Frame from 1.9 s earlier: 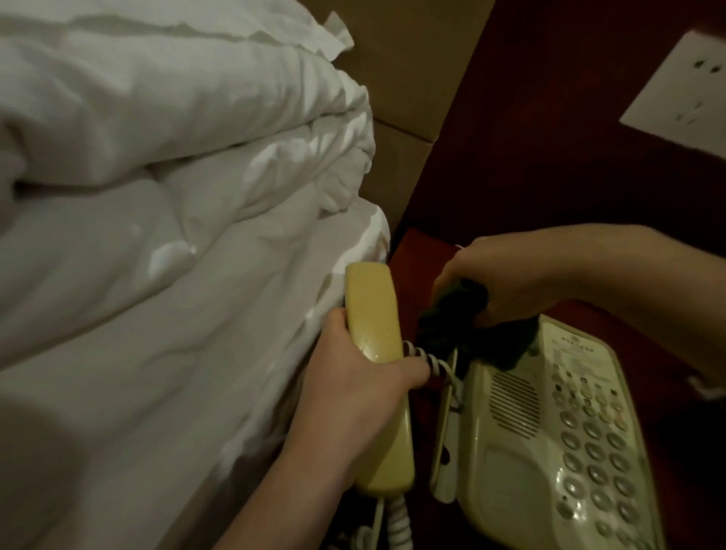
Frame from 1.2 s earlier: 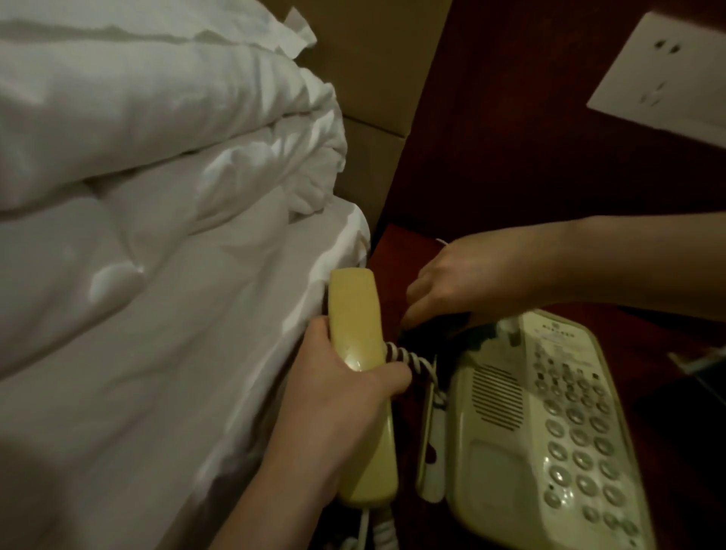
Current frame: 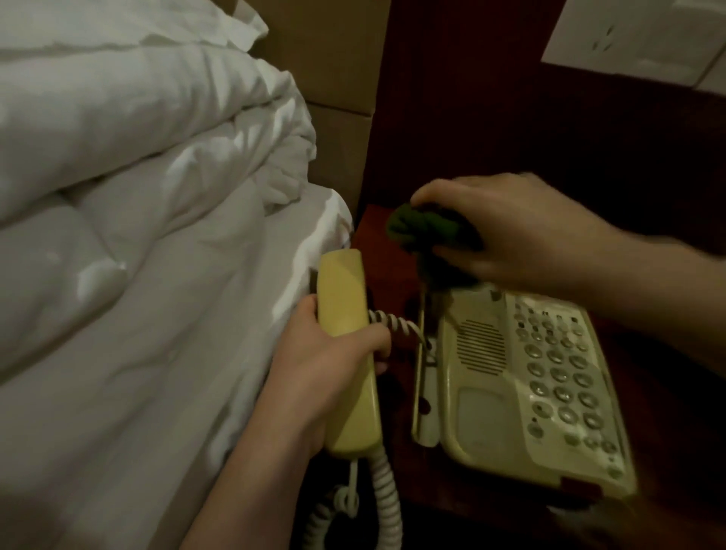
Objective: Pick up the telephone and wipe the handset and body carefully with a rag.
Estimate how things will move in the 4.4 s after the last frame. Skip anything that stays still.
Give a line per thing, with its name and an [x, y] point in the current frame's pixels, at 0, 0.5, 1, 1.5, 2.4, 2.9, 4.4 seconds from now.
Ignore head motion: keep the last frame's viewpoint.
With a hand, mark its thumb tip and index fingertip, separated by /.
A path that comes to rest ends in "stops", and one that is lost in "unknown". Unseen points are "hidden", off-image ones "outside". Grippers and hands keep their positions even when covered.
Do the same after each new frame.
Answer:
yellowish telephone handset: [348, 352] [347, 347] [334, 346] [338, 344] [364, 361] [363, 360] [373, 365]
dark green rag: [434, 240] [412, 480] [383, 433] [393, 453] [423, 381] [415, 403] [419, 280]
left hand: [390, 343]/[361, 307] [390, 347]/[364, 308] [381, 345]/[356, 310] [382, 341]/[356, 305] [424, 347]/[385, 319] [421, 314]/[386, 318] [398, 294]/[391, 308]
right hand: [438, 251]/[409, 200] [402, 493]/[369, 396] [373, 412]/[372, 357] [363, 443]/[369, 373] [388, 469]/[428, 387] [421, 508]/[444, 479] [420, 279]/[440, 281]

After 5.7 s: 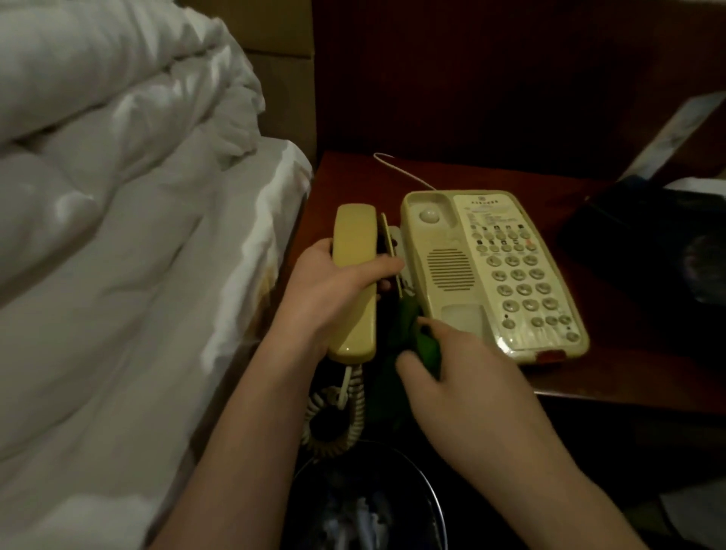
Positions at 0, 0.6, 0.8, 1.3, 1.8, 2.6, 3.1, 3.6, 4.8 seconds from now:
yellowish telephone handset: [354, 282] [358, 286] [357, 288] [356, 289] [359, 272] [465, 260] [442, 265] [446, 273] [432, 293]
yellowish telephone base with keypad: [488, 272] [488, 272] [488, 272] [488, 272] [488, 272] [488, 272] [488, 272] [491, 277] [500, 258]
dark green rag: [408, 346] [411, 364] [402, 316] [402, 305] [541, 322] [634, 315] [581, 299] [580, 297] outside
left hand: [403, 261]/[372, 250] [405, 271]/[374, 255] [406, 272]/[377, 257] [406, 271]/[374, 257] [407, 256]/[372, 235] [512, 215]/[458, 222] [482, 213]/[407, 241] [473, 208]/[405, 214] [462, 248]/[442, 269]
right hand: [399, 345]/[401, 336] [381, 354]/[412, 343] [379, 310]/[403, 313] [383, 296]/[412, 306] [529, 333]/[525, 287] [684, 279]/[639, 261] [643, 264]/[578, 277] [642, 257]/[576, 266] outside

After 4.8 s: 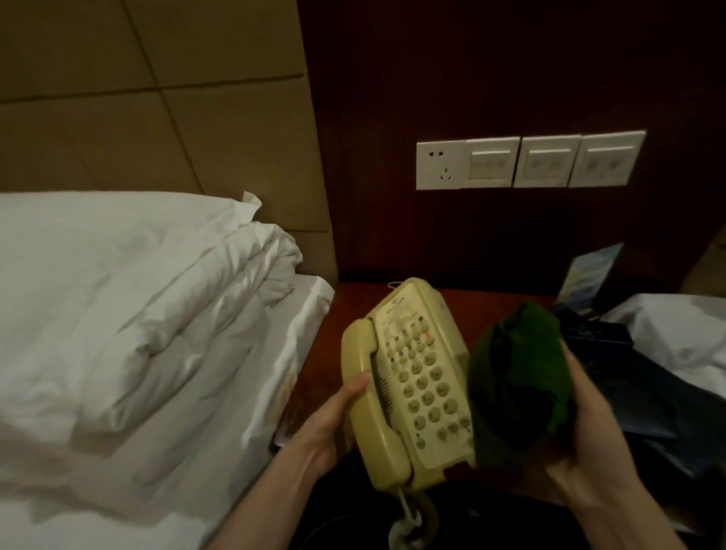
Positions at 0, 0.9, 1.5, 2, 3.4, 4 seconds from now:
yellowish telephone handset: [371, 405] [370, 426] [362, 426] [345, 450] [401, 439] [403, 454]
yellowish telephone base with keypad: [416, 382] [437, 407] [434, 410] [421, 441] [467, 441] [462, 448]
dark green rag: [520, 380] [440, 330] [447, 337] [432, 359] [449, 347] [479, 363]
left hand: [380, 380]/[388, 386] [384, 408]/[380, 376] [376, 420]/[372, 371] [351, 453]/[365, 399] [427, 461]/[388, 360] [432, 485]/[377, 368]
right hand: [552, 344]/[506, 330] [457, 323]/[455, 281] [464, 338]/[468, 282] [449, 337]/[453, 279] [431, 305]/[405, 298] [472, 334]/[431, 325]

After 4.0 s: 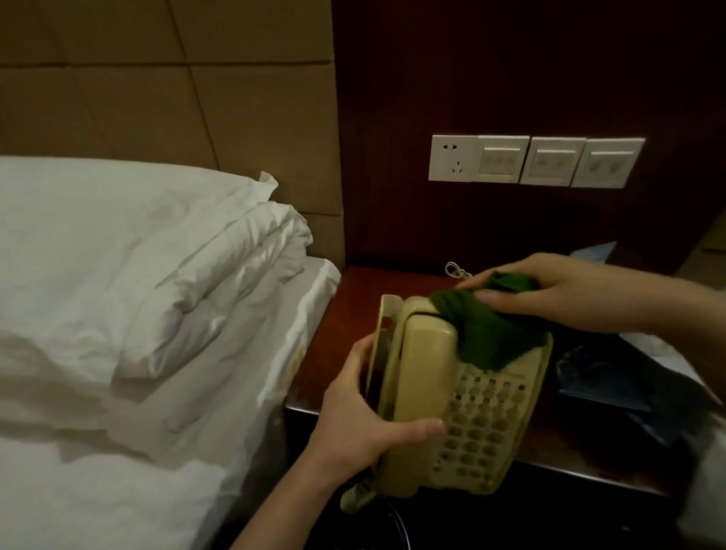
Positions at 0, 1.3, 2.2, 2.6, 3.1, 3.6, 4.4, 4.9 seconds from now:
yellowish telephone handset: [416, 406] [381, 398] [382, 415] [357, 406] [386, 428] [378, 414] [389, 402] [381, 397]
yellowish telephone base with keypad: [468, 403] [431, 384] [426, 395] [394, 370] [439, 413] [417, 390] [417, 366] [411, 359]
dark green rag: [492, 323] [473, 354] [459, 373] [461, 407] [445, 340] [466, 392] [489, 402] [486, 399]
left hand: [442, 430]/[393, 334] [395, 380]/[375, 354] [396, 397]/[370, 361] [355, 372]/[357, 372] [396, 407]/[380, 375] [388, 385]/[369, 367] [376, 373]/[380, 369] [369, 370]/[368, 368]
right hand: [489, 297]/[450, 291] [495, 344]/[472, 326] [477, 365]/[462, 338] [486, 400]/[475, 354] [463, 324]/[454, 293] [482, 364]/[474, 326] [490, 418]/[528, 381] [481, 417]/[494, 382]

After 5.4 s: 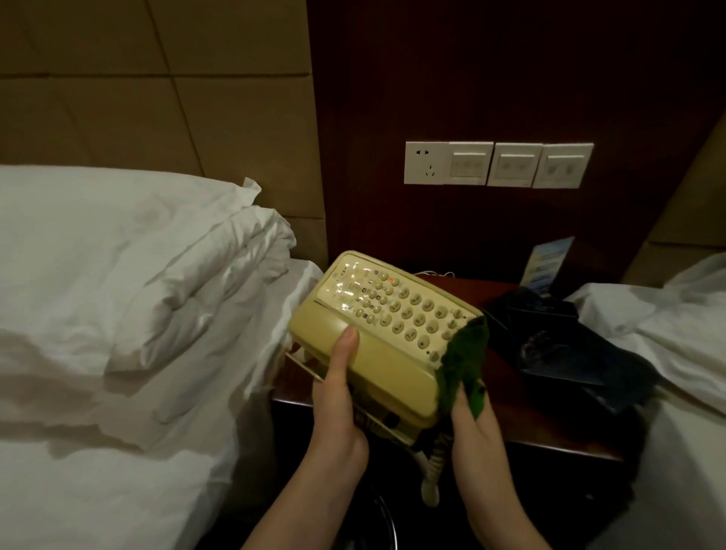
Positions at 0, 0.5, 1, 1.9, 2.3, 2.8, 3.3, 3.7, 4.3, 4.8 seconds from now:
yellowish telephone handset: [364, 362] [366, 363] [370, 364] [373, 375] [374, 377] [369, 374] [367, 356] [377, 378] [374, 364] [380, 363]
yellowish telephone base with keypad: [391, 328] [391, 329] [397, 328] [399, 338] [404, 342] [399, 344] [411, 340] [408, 355] [395, 333] [409, 335]
dark green rag: [464, 363] [463, 362] [467, 353] [469, 371] [471, 388] [472, 394] [437, 399] [435, 420] [472, 389] [492, 392]
left hand: [357, 334]/[350, 338] [360, 333]/[351, 338] [362, 335]/[353, 339] [369, 345]/[354, 349] [375, 349]/[355, 347] [366, 347]/[350, 357] [394, 349]/[372, 358] [381, 355]/[386, 371] [361, 334]/[373, 347] [381, 335]/[362, 330]
right hand: [457, 372]/[450, 350] [459, 376]/[455, 357] [468, 363]/[466, 345] [467, 373]/[465, 358] [460, 396]/[461, 379] [464, 408]/[459, 385] [404, 461]/[394, 376] [418, 465]/[408, 398] [468, 388]/[449, 366] [479, 393]/[462, 380]

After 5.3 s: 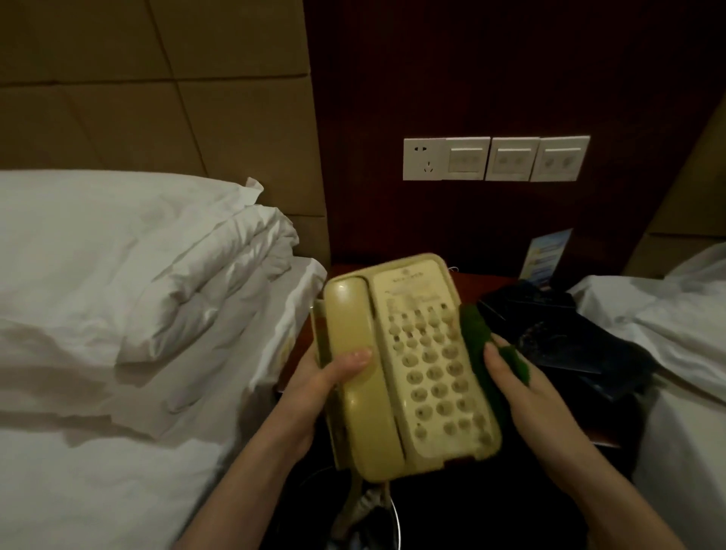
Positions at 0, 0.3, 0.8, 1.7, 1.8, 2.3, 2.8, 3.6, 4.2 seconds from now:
yellowish telephone handset: [362, 379] [377, 394] [370, 396] [415, 401] [406, 397] [419, 395] [417, 381] [393, 356] [371, 322]
yellowish telephone base with keypad: [414, 365] [425, 390] [421, 389] [449, 397] [441, 391] [449, 397] [443, 376] [417, 352] [395, 307]
dark green rag: [488, 354] [497, 359] [489, 351] [420, 290] [438, 297] [399, 296] [391, 312] [441, 249] [420, 353]
left hand: [374, 359]/[360, 328] [397, 381]/[373, 339] [383, 379]/[368, 346] [441, 406]/[393, 335] [430, 404]/[383, 331] [445, 390]/[400, 337] [442, 379]/[397, 321] [412, 344]/[373, 314] [374, 301]/[375, 320]
right hand: [490, 342]/[472, 330] [493, 349]/[485, 332] [486, 335]/[468, 324] [412, 279]/[398, 281] [423, 280]/[409, 275] [393, 284]/[379, 275] [373, 309]/[365, 307] [463, 218]/[444, 232] [418, 370]/[410, 342]

